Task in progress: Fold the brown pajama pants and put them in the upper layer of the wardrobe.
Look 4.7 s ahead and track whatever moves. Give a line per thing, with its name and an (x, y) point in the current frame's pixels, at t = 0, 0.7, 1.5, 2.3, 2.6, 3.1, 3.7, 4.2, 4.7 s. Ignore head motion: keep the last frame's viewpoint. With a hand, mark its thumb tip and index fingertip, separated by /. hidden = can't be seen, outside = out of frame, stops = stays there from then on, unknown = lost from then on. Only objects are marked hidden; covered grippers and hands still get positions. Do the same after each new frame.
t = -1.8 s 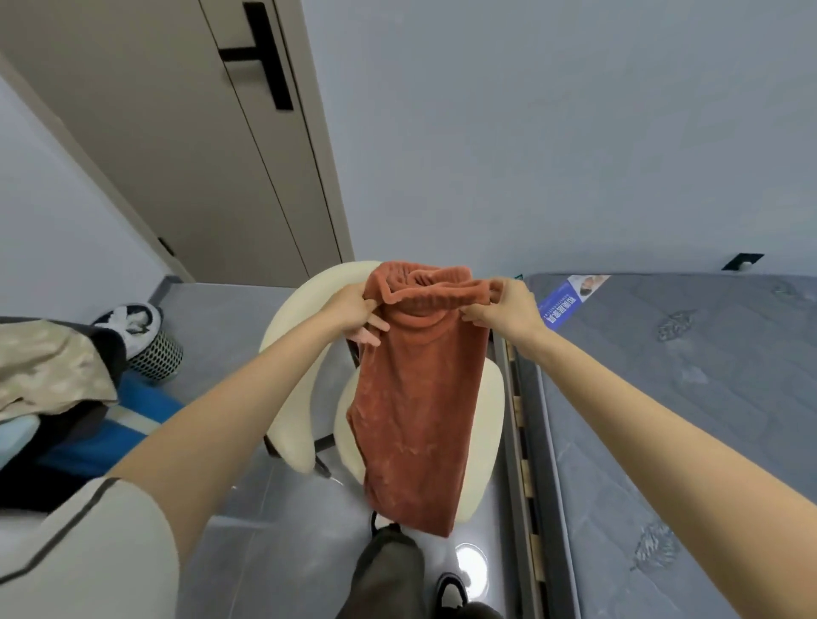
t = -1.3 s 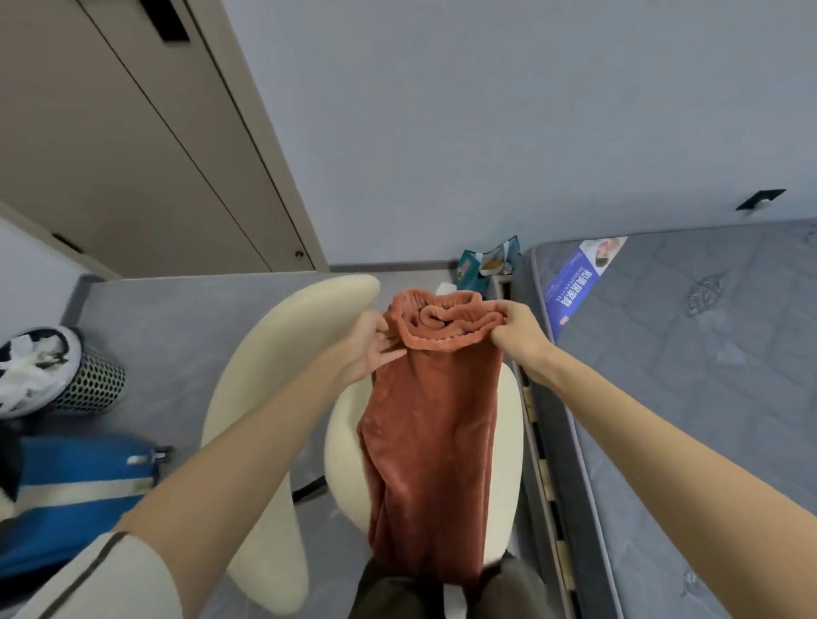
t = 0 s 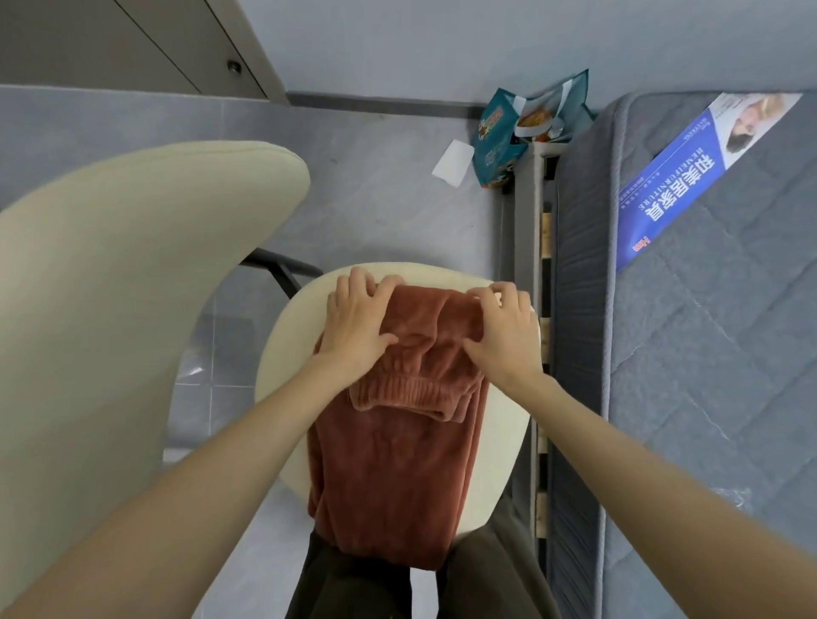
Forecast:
rust-brown fleece pajama pants: (401, 415) (407, 378) (402, 419) (396, 408) (395, 413) (408, 388) (433, 362) (437, 349) (406, 345)
left hand: (398, 333)/(398, 283) (378, 250)/(381, 230) (353, 384)/(359, 360) (382, 344)/(402, 272) (384, 350)/(390, 303) (390, 299)/(413, 271) (369, 376)/(371, 362) (408, 354)/(408, 348) (318, 355)/(335, 358)
right hand: (467, 336)/(472, 296) (516, 279)/(514, 259) (441, 410)/(450, 397) (456, 362)/(475, 299) (455, 369)/(471, 337) (511, 328)/(515, 308) (470, 397)/(476, 395) (463, 335)/(496, 280) (467, 381)/(490, 348)

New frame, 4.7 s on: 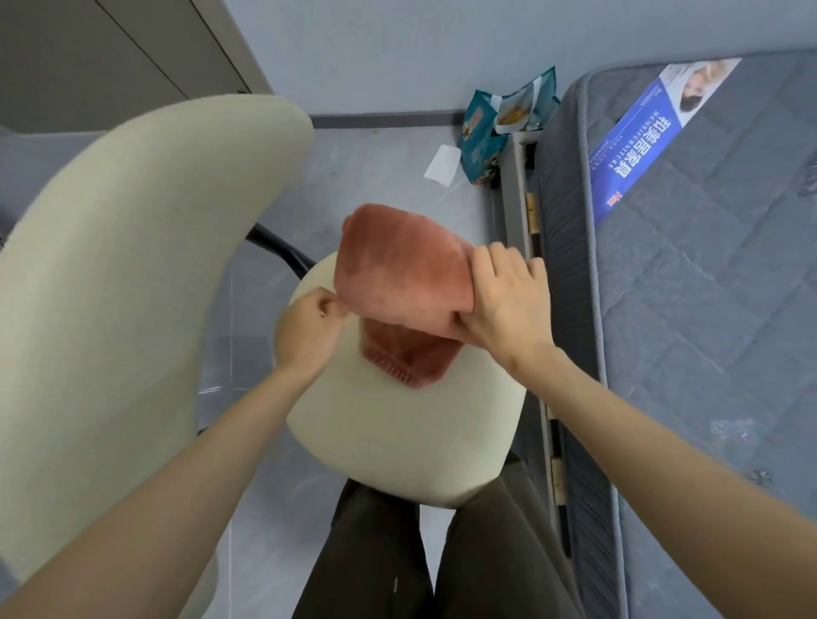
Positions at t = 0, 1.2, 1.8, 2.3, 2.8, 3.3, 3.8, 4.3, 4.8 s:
rust-brown fleece pajama pants: (406, 281) (400, 387) (420, 537) outside hidden hidden hidden hidden hidden
left hand: (330, 301)/(345, 304) (385, 350)/(368, 347) (363, 594)/(325, 513) unknown
right hand: (463, 309)/(479, 274) (411, 377)/(439, 359) (449, 590)/(463, 465) unknown

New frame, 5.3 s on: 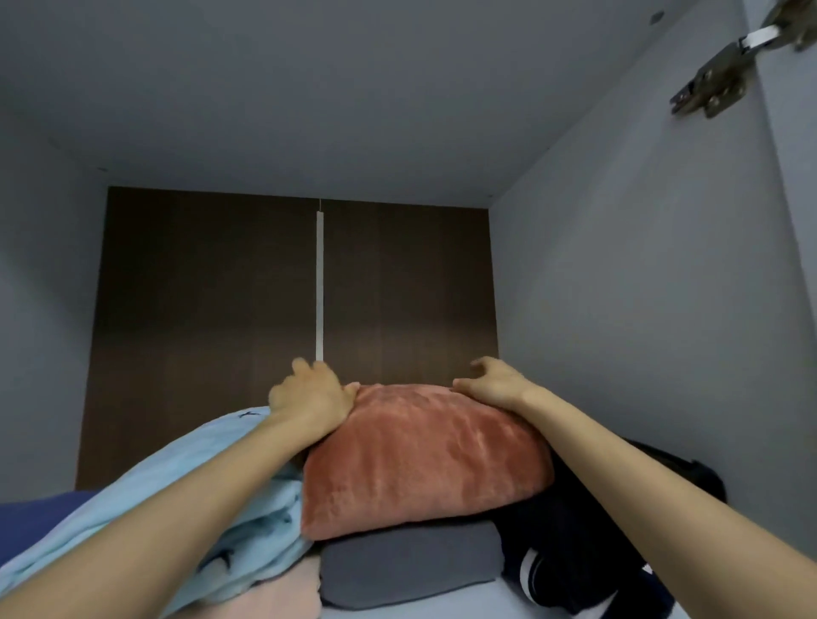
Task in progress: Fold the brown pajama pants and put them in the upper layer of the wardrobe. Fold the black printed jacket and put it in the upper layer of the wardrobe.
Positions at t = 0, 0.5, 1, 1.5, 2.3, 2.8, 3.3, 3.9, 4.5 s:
rust-brown fleece pajama pants: (424, 457) (406, 481) (413, 472) (413, 472) (413, 472) hidden hidden hidden hidden
left hand: (355, 375)/(321, 373) (377, 397)/(388, 397) (400, 433)/(399, 397) outside/(387, 569) unknown
right hand: (449, 378)/(467, 363) (425, 408)/(416, 398) (471, 427)/(451, 398) outside/(526, 616) unknown

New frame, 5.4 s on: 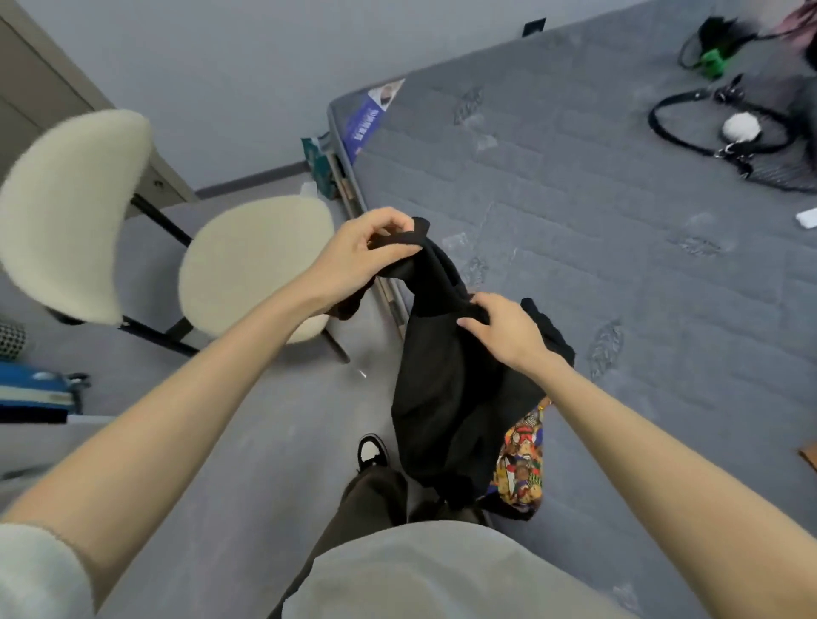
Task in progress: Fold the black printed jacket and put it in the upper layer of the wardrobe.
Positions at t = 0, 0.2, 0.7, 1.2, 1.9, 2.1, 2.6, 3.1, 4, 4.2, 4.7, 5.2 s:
black jacket with colorful bear print: (466, 383) (440, 355) (462, 127) (473, 247) (482, 300) (482, 300) (482, 300) (471, 289) outside outside (535, 133) (524, 223)
left hand: (412, 248)/(410, 243) (325, 243)/(318, 246) outside (454, 227)/(443, 217) (574, 322)/(572, 329) (502, 273)/(503, 275) (475, 215)/(478, 205) (472, 222)/(477, 209) outside outside (462, 182)/(469, 182) (461, 333)/(464, 326)
right hand: (458, 318)/(469, 315) (478, 255)/(483, 259) outside (560, 244)/(551, 232) (632, 340)/(623, 342) (590, 314)/(583, 312) (520, 262)/(541, 260) (507, 282)/(522, 281) outside outside (613, 222)/(597, 210) (568, 344)/(560, 336)

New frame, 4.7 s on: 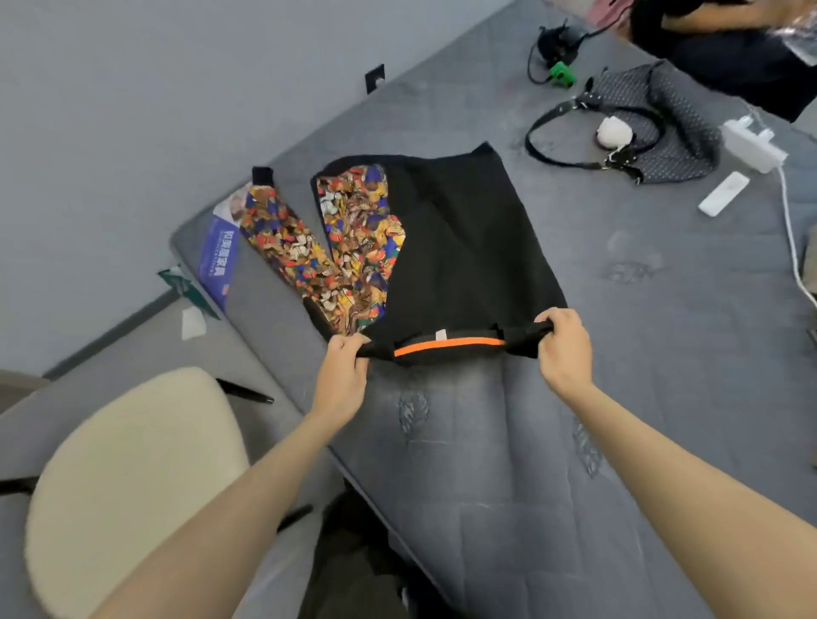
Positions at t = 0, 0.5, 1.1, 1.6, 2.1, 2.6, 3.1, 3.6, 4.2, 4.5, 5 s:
black jacket with colorful bear print: (428, 255) (452, 334) (432, 324) (405, 300) (384, 301) (371, 334) (430, 354) (437, 342) (429, 325) (393, 318) (401, 323)
left hand: (362, 351)/(371, 343) (431, 499)/(431, 480) (320, 399)/(314, 399) (276, 304)/(266, 319) (235, 293)/(239, 300) (124, 366)/(134, 367) (389, 353)/(379, 332) (372, 396)/(360, 380) (345, 370)/(331, 362) (280, 376)/(265, 360) (436, 403)/(436, 371)
right hand: (561, 343)/(535, 327) (559, 473)/(544, 456) (425, 396)/(417, 385) (339, 319)/(341, 304) (326, 323)/(320, 312) (306, 349)/(306, 335) (474, 390)/(470, 369) (507, 451)/(515, 434) (416, 422)/(409, 393) (376, 413)/(372, 392) (513, 401)/(521, 392)

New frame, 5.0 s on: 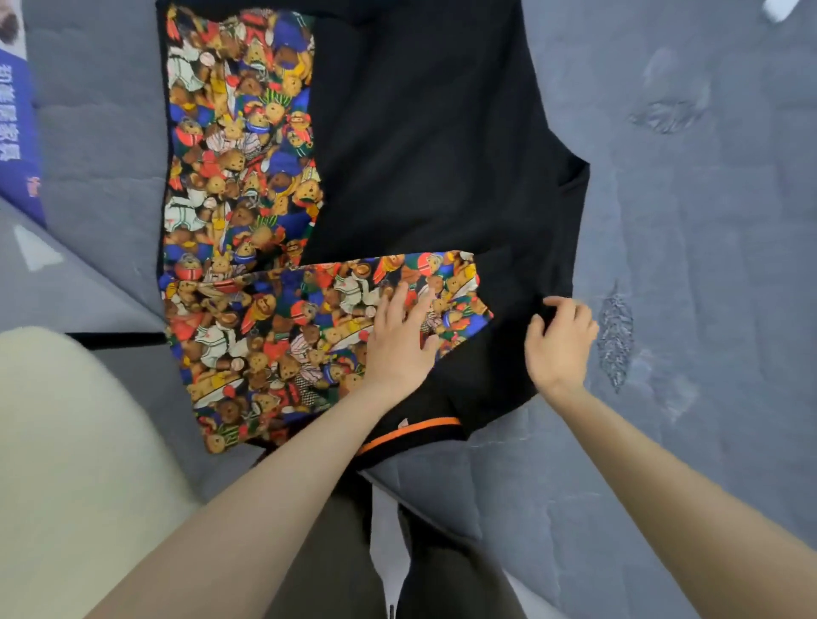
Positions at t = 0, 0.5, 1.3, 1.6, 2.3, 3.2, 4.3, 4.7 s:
black jacket with colorful bear print: (364, 217) (386, 220) (381, 220) (351, 229) (365, 226) (455, 225) (437, 254) (388, 263)
left hand: (434, 334)/(427, 286) (486, 318)/(487, 319) (445, 231)/(446, 252) (401, 261)/(391, 263) (422, 244)/(408, 247) (603, 401)/(614, 339) (492, 309)/(505, 294) (185, 347)/(247, 343)
right hand: (542, 317)/(548, 303) (562, 255)/(561, 256) (478, 262)/(443, 253) (493, 247)/(487, 231) (517, 159)/(514, 141) (730, 361)/(692, 360) (643, 286)/(616, 263) (346, 407)/(301, 384)

